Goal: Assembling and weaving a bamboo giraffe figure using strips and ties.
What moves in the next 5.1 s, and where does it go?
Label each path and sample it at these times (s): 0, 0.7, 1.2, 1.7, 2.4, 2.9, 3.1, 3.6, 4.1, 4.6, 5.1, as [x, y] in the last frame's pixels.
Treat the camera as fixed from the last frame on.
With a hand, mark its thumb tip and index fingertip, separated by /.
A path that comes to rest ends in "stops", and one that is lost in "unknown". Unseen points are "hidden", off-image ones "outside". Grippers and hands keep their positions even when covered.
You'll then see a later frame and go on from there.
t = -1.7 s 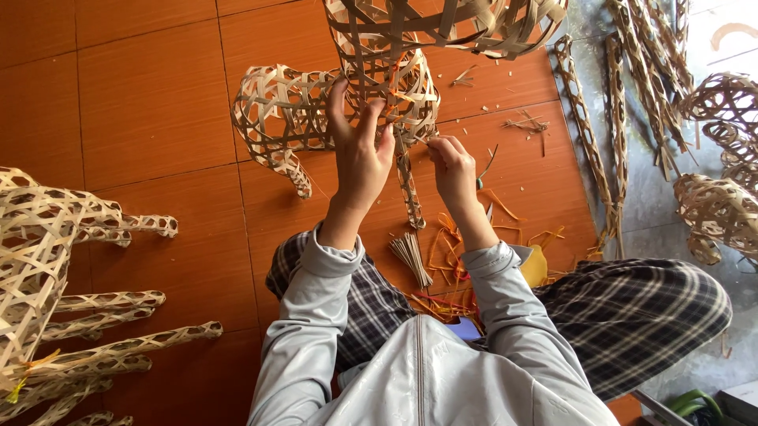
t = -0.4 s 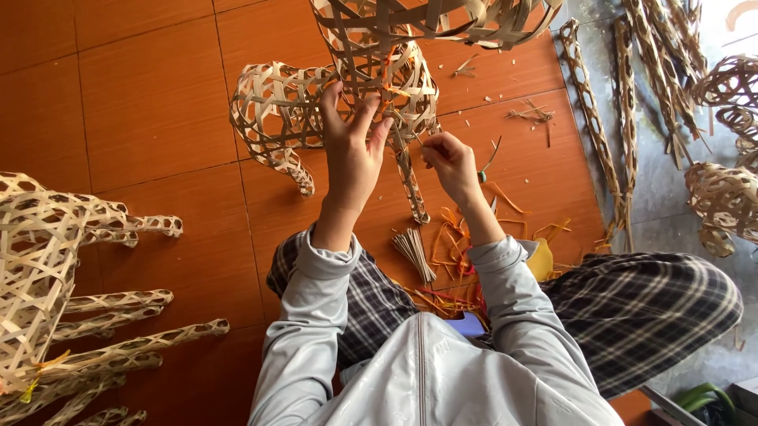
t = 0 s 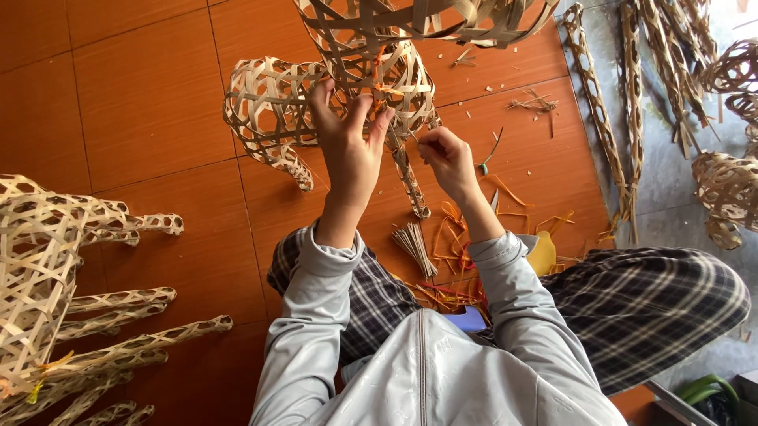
woven bamboo giraffe figure: [359, 69] [360, 68] [356, 72] [356, 74] [345, 84] [358, 79] [382, 92] [405, 94] [399, 103] [408, 104] [413, 103]
thin bamboo pin: [413, 137] [411, 139] [409, 142] [407, 140] [424, 119] hidden hidden hidden hidden hidden hidden
left hand: [393, 110]/[370, 100] [386, 107]/[366, 101] [381, 108]/[363, 102] [391, 109]/[367, 112] [390, 103]/[372, 99] [361, 98]/[360, 90] [350, 106]/[354, 98] [367, 141]/[360, 130] [365, 133]/[353, 124] [371, 135]/[359, 126] [364, 144]/[355, 119]
right hand: [419, 147]/[422, 144] [416, 150]/[421, 146] [415, 150]/[419, 145] [412, 143]/[417, 140] [430, 129]/[428, 120] [438, 141]/[437, 126] [429, 151]/[425, 128] [425, 147]/[429, 135] [420, 145]/[423, 141] [425, 143]/[427, 139] [425, 147]/[434, 139]

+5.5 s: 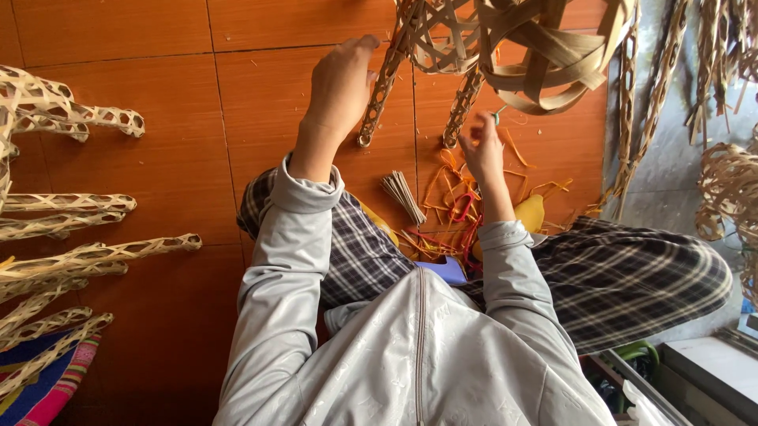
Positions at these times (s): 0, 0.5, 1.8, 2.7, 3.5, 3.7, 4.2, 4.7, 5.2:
woven bamboo giraffe figure: [480, 41] [480, 41] [480, 41] outside outside outside outside outside outside
bundle of short bamboo sticks: [404, 196] [408, 194] [404, 194] [399, 213] stops
left hand: [375, 72]/[376, 42] [375, 77]/[368, 55] [382, 90]/[370, 72] [398, 82]/[385, 55] [404, 100]/[372, 2] [410, 96]/[378, 3] [423, 92]/[386, 11] [415, 97]/[371, 4] [416, 19]/outside
right hand: [458, 136]/[475, 118] [410, 207]/[417, 201] [405, 194]/[410, 188] [449, 131]/[466, 121] outside outside outside outside outside

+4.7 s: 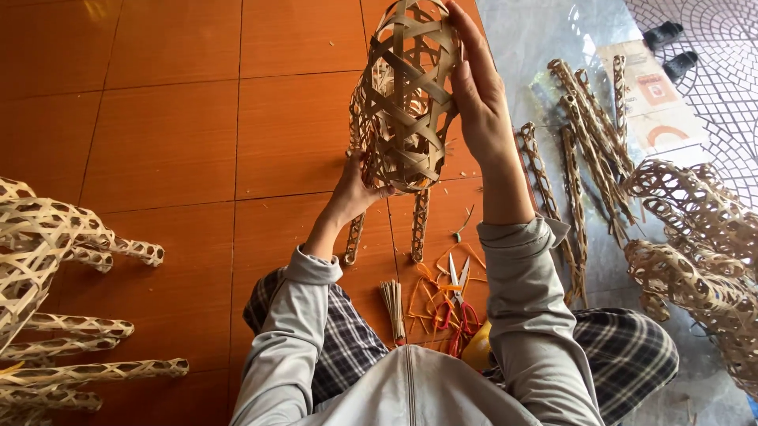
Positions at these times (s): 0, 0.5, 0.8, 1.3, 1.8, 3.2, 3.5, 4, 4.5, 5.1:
woven bamboo giraffe figure: [405, 106] [407, 110] [413, 118] [412, 122] [403, 107] [401, 150] [406, 146] stops
left hand: [396, 194]/[363, 141] [391, 143]/[364, 102] [381, 96]/[386, 86] [386, 123]/[379, 86] [369, 146]/[347, 102] [356, 174]/[349, 163] [374, 202]/[368, 185] [377, 172]/[372, 158] [379, 154]/[394, 156] [361, 150]/[364, 154]
right hand: [454, 66]/[454, 19] [447, 81]/[456, 27] [458, 93]/[467, 41] [450, 115]/[435, 107] [460, 110]/[491, 55] [406, 205]/[404, 196] [370, 212]/[380, 196] stops

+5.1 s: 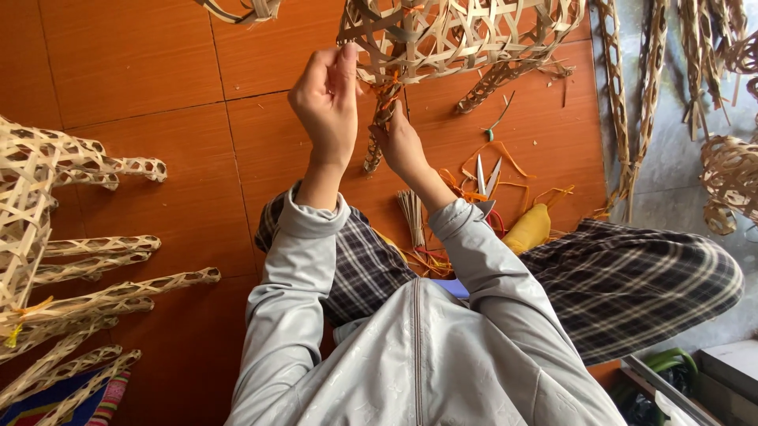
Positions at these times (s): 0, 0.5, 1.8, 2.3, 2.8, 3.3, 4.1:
woven bamboo giraffe figure: [426, 35] [423, 20] [398, 125] [414, 54] outside [418, 7] outside
orange tie strip: [509, 159] [509, 159] [509, 159] [514, 137] [543, 137] [586, 148] [408, 83]
left hand: [355, 49]/[361, 54] [375, 29]/[374, 24] [393, 56]/[397, 87] [380, 38]/[395, 50] [383, 58]/[398, 66] [400, 71]/[411, 63] [410, 75]/[411, 54]
right hand: [373, 129]/[389, 110] [371, 134]/[386, 115] [489, 169]/[490, 167] [511, 158]/[513, 155] [568, 129]/[568, 126] [627, 83]/[633, 77] [440, 52]/[426, 48]

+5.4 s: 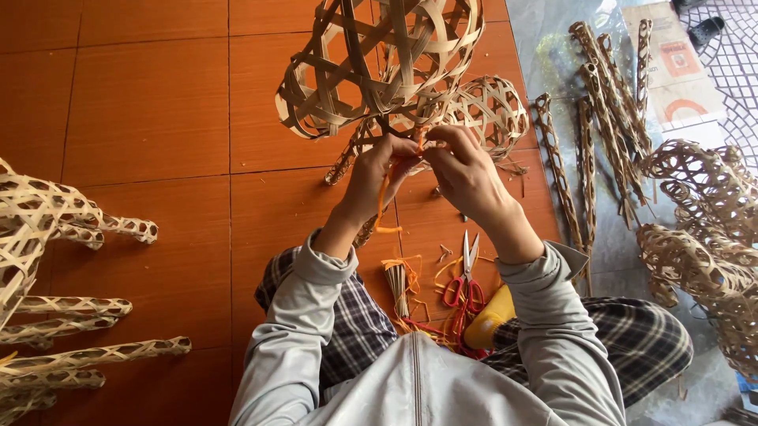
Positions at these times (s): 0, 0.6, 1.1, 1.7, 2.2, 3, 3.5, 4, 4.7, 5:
woven bamboo giraffe figure: [415, 95] [416, 99] [418, 97] [404, 99] [417, 91] [412, 111] [406, 112] [404, 109] [406, 117] [410, 113]
orange tie strip: [393, 172] [422, 175] [408, 175] [416, 167] [413, 168] [421, 168] [432, 169] [421, 161] [413, 190] [426, 170]
left hand: [419, 163]/[415, 153] [420, 162]/[422, 160] [416, 160]/[411, 152] [414, 169]/[412, 169] [421, 176]/[422, 170] [413, 174]/[420, 163] [418, 178]/[420, 169] [414, 167]/[414, 155] [415, 178]/[405, 167] [413, 178]/[408, 178]
right hand: [428, 157]/[422, 150] [427, 160]/[416, 135] [424, 158]/[421, 149] [427, 146]/[432, 139] [438, 152]/[440, 154] [425, 180]/[427, 174] [435, 178]/[437, 168] [424, 176]/[421, 164] [418, 175]/[415, 168] [430, 163]/[428, 156]

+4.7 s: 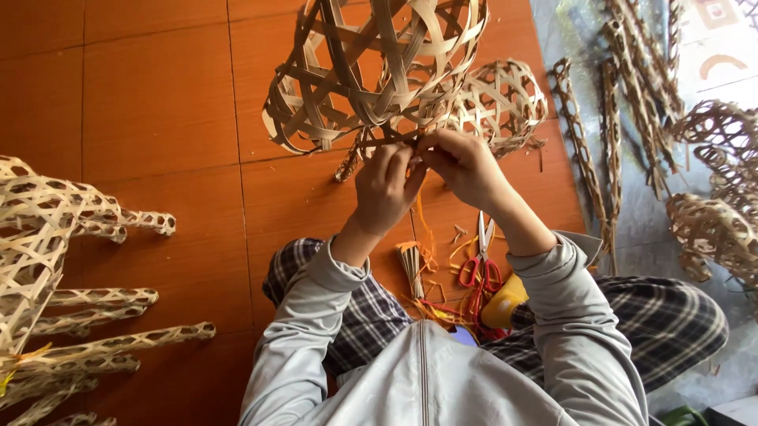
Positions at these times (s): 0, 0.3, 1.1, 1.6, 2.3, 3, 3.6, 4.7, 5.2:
woven bamboo giraffe figure: [409, 92] [413, 88] [402, 110] [409, 99] [412, 92] [409, 90] [407, 95] [416, 103] [408, 107]
red-handled scissors: [482, 258] [482, 258] [482, 258] [491, 240] [473, 236] [468, 205] [446, 181] [458, 242] [461, 247]
orange tie strip: [417, 172] [428, 151] [419, 153] [417, 157] [416, 161] [408, 166] [408, 168] [421, 127] hidden
left hand: [421, 157]/[410, 146] [418, 158]/[413, 158] [424, 163]/[411, 171] [417, 171]/[407, 177] [414, 176]/[405, 176] [407, 178]/[402, 179] [404, 177]/[403, 177] [384, 144]/[390, 134] [295, 115]/[315, 111]
right hand: [423, 154]/[420, 147] [436, 141]/[433, 134] [464, 195]/[463, 196] [476, 260]/[498, 237] [474, 259]/[463, 247] [494, 231]/[459, 224] [462, 197]/[434, 200] [456, 245]/[464, 240] [472, 217]/[476, 198]

